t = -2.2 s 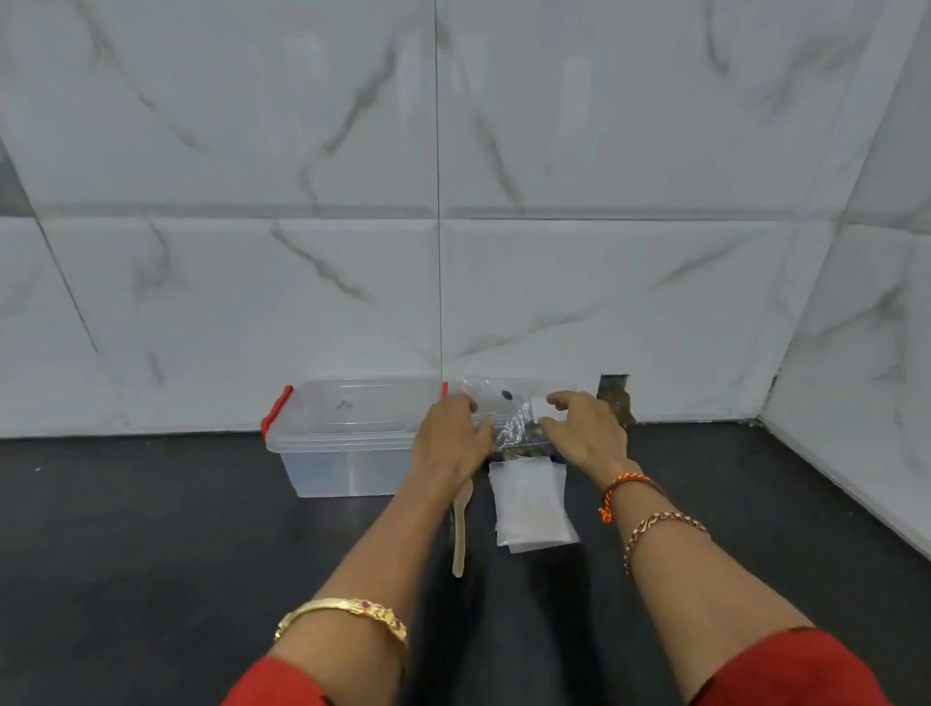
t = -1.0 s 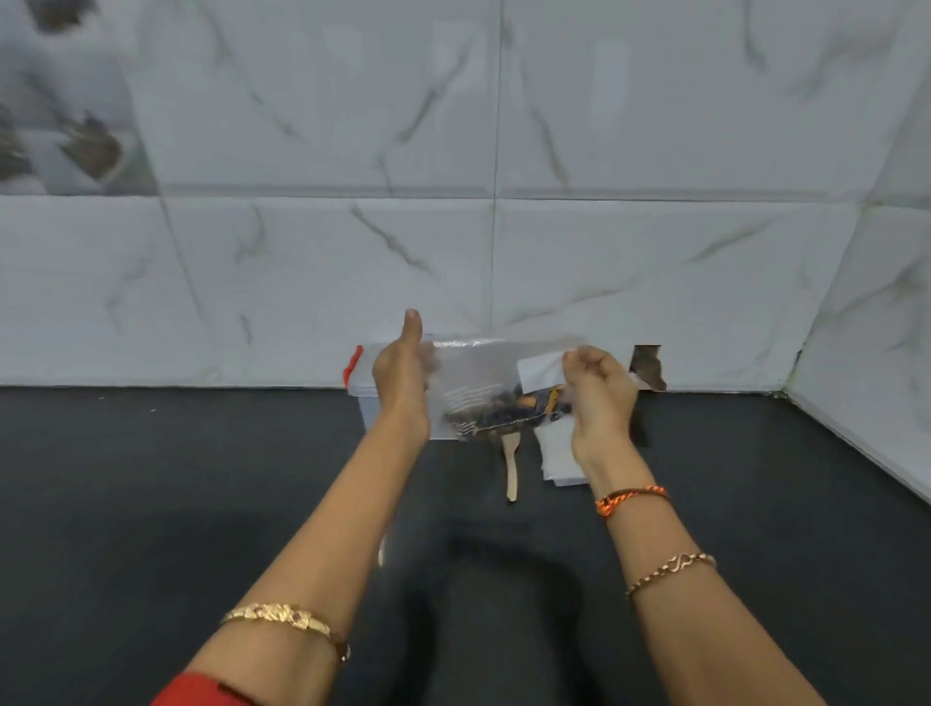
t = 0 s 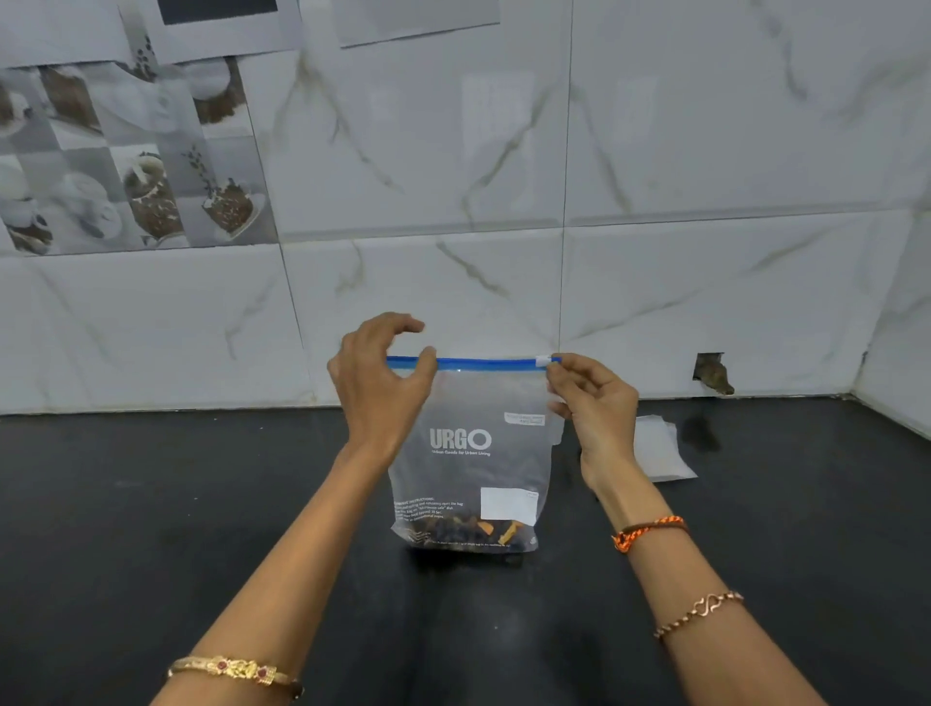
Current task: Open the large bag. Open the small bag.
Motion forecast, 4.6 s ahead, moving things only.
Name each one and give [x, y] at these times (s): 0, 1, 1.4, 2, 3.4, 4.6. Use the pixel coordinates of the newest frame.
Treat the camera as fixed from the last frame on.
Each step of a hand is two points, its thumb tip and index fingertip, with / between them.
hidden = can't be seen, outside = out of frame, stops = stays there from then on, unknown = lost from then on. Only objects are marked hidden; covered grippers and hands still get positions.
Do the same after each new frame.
large zip bag with blue seal: [471, 454] [484, 441] [476, 445] [381, 425] [417, 481] [408, 501]
left hand: [432, 343]/[427, 329] [396, 351]/[403, 359] [418, 362]/[433, 348] [342, 366]/[349, 332] [420, 541]/[420, 484] [625, 459]/[617, 444]
right hand: [549, 365]/[551, 356] [548, 341]/[544, 338] [514, 344]/[509, 337] [452, 366]/[425, 373] [463, 496]/[460, 483] [670, 436]/[679, 430]

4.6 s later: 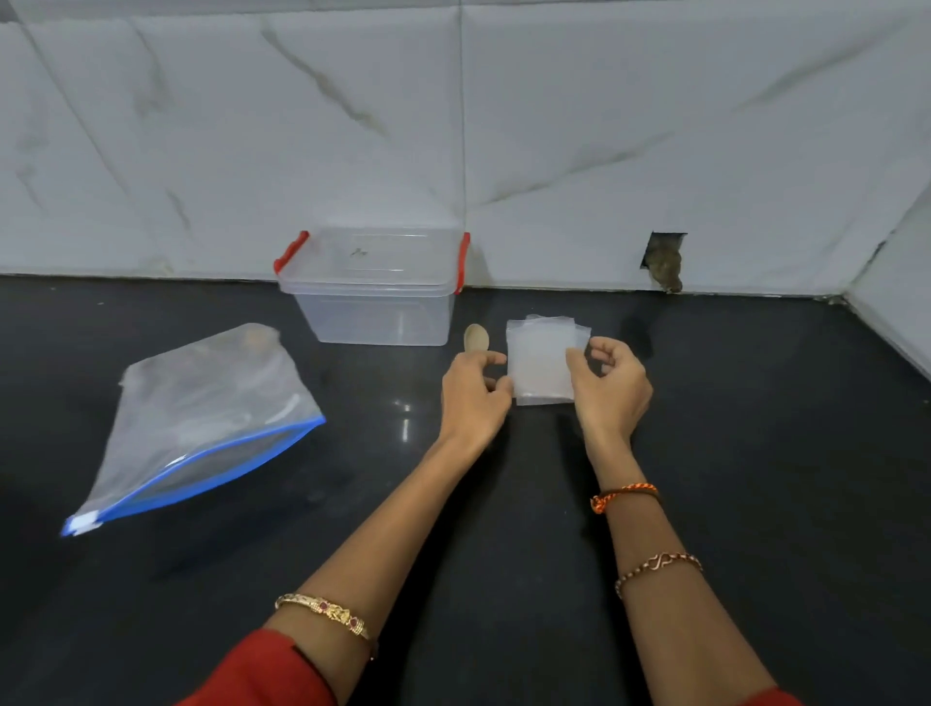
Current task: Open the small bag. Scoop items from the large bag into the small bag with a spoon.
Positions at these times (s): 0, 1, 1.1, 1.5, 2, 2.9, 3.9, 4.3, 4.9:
small clear zip bag: [545, 360] [580, 342] [580, 345] [483, 426] [393, 515] [373, 471] [350, 450] [141, 399] [185, 462]
wooden spoon: [476, 344] [476, 344] [476, 344] [476, 344] [476, 344] [476, 344] [469, 358] [393, 356] [331, 432]
left hand: [504, 375]/[502, 354] [516, 349]/[517, 340] [520, 340]/[520, 326] [438, 388]/[462, 387] [389, 441]/[415, 439] [387, 537]/[427, 466] [350, 454]/[352, 412] [175, 417]/[157, 381] [192, 480]/[180, 461]
right hand: [572, 348]/[590, 339] [612, 340]/[610, 331] [613, 346]/[612, 337] [545, 405]/[533, 392] [438, 477]/[418, 470] [390, 484]/[384, 461] [459, 397]/[481, 399] [420, 404]/[411, 399] [353, 437]/[349, 437]

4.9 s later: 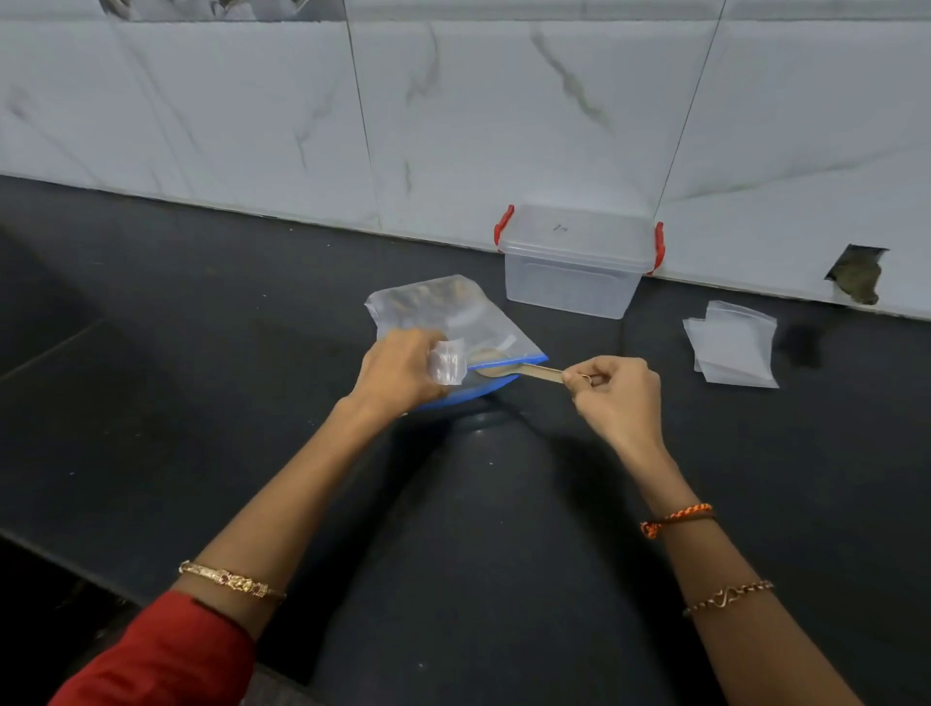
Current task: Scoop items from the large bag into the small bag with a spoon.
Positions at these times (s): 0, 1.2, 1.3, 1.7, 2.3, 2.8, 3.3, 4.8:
large zip bag with blue seal: [455, 328] [443, 352] [439, 349] [439, 330] [443, 341] [447, 338] [454, 326] [437, 312]
small clear zip bag: [448, 362] [410, 272] [410, 270] [409, 247] [416, 254] [412, 247] [381, 257] [400, 334]
wooden spoon: [527, 371] [464, 342] [458, 337] [460, 333] [468, 329] [477, 332] [478, 333] [461, 353]
left hand: [448, 377]/[438, 363] [426, 280]/[403, 285] [428, 285]/[409, 287] [417, 250]/[413, 263] [428, 264]/[413, 272] [423, 252]/[419, 260] [405, 260]/[399, 275] [414, 329]/[406, 346]
right hand: [572, 370]/[565, 370] [469, 357]/[469, 363] [457, 354]/[460, 359] [461, 360]/[464, 361] [470, 358]/[468, 360] [474, 363]/[473, 359] [479, 359]/[476, 359] [469, 360]/[466, 367]

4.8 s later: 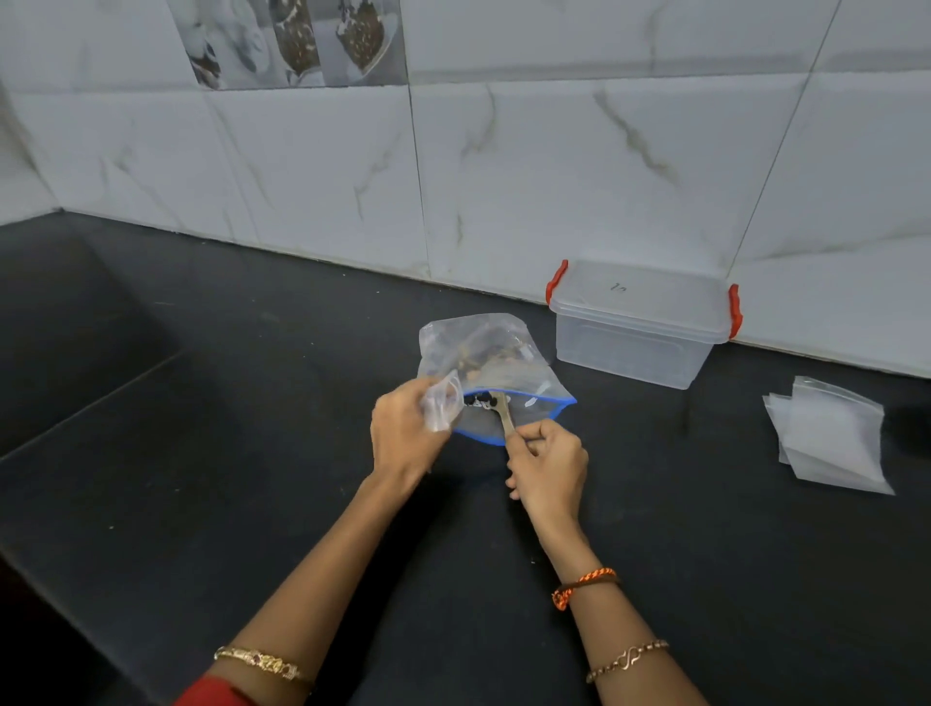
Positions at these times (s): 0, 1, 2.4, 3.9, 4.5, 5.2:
large zip bag with blue seal: [489, 370] [489, 370] [489, 370] [489, 370] [482, 389] [472, 399]
small clear zip bag: [441, 402] [423, 407] [492, 453] [444, 425] [397, 382] [479, 455]
wooden spoon: [505, 416] [502, 434] [527, 461] [488, 426] [453, 420] [541, 462]
left hand: [455, 397]/[446, 414] [451, 407]/[439, 407] [521, 470]/[503, 431] [460, 424]/[459, 429] [432, 376]/[437, 378] [497, 474]/[486, 441]
right hand: [513, 432]/[510, 442] [531, 432]/[519, 440] [549, 446]/[541, 446] [491, 425]/[495, 449] [468, 451]/[464, 458] [562, 464]/[563, 470]

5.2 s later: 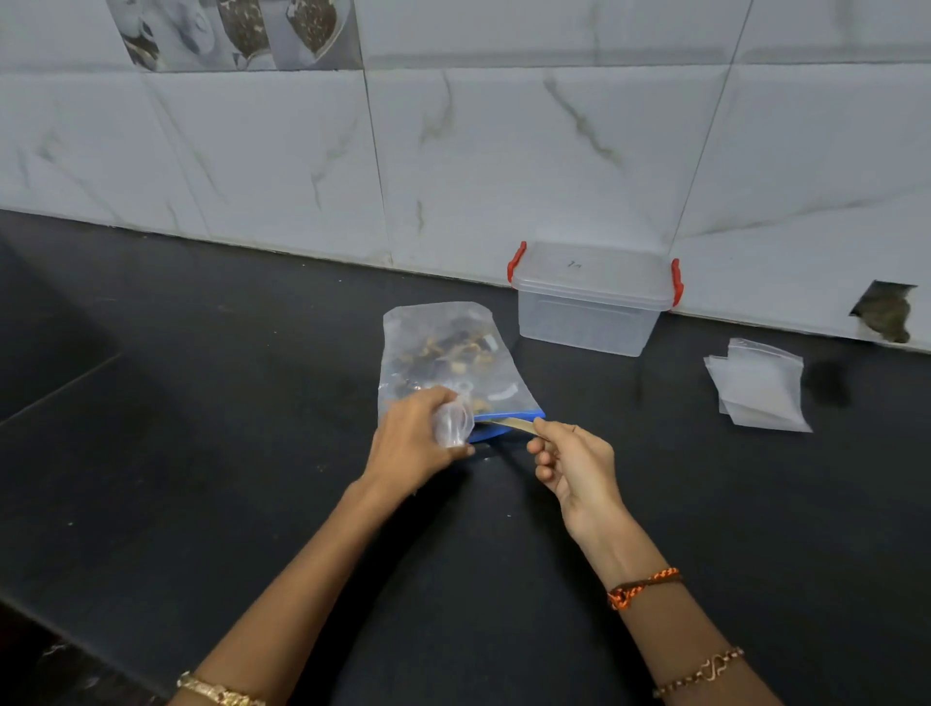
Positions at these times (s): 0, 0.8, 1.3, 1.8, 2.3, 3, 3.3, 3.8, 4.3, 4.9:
small clear zip bag: [452, 424] [427, 369] [441, 386] [459, 399] [460, 400] [428, 402] [434, 407] [412, 383] [361, 367] [367, 362]
wooden spoon: [512, 424] [525, 409] [535, 385] [525, 370] [480, 387] [533, 394] [520, 426] [478, 388] [471, 398] [431, 398]
left hand: [470, 440]/[459, 410] [452, 379]/[434, 360] [456, 391]/[448, 371] [501, 411]/[480, 368] [494, 409]/[492, 384] [454, 411]/[434, 383] [446, 408]/[437, 390] [438, 383]/[430, 369] [401, 374]/[389, 361] [405, 365]/[396, 351]
right hand: [531, 425]/[532, 429] [575, 403]/[567, 410] [598, 374]/[597, 382] [583, 334]/[575, 343] [458, 384]/[461, 380] [595, 397]/[592, 402] [583, 413]/[582, 420] [483, 403]/[483, 409] [470, 396]/[476, 412] [444, 418]/[448, 416]

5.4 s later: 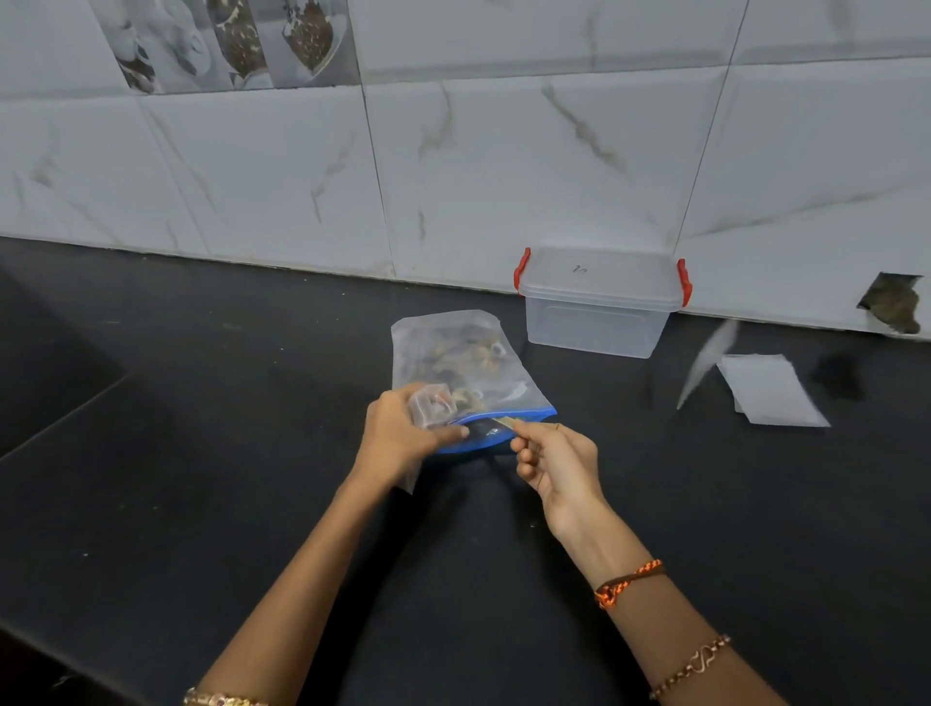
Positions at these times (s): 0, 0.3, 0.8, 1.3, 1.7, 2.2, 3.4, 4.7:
small clear zip bag: [429, 409] [450, 406] [443, 406] [468, 402] [496, 422] [496, 431] [431, 402] [427, 426]
wooden spoon: [503, 422] [518, 426] [549, 443] [580, 391] [564, 397] [521, 397] [512, 409] [509, 440]
left hand: [467, 430]/[450, 404] [462, 414]/[455, 404] [471, 421]/[456, 391] [501, 427]/[492, 393] [517, 436]/[521, 398] [540, 432]/[537, 418] [447, 396]/[450, 386] [455, 442]/[436, 411]
right hand: [508, 427]/[512, 428] [547, 432]/[554, 436] [594, 437]/[607, 438] [641, 379]/[674, 390] [607, 368]/[629, 378] [501, 388]/[503, 401] [532, 417]/[524, 421] [521, 443]/[524, 446]

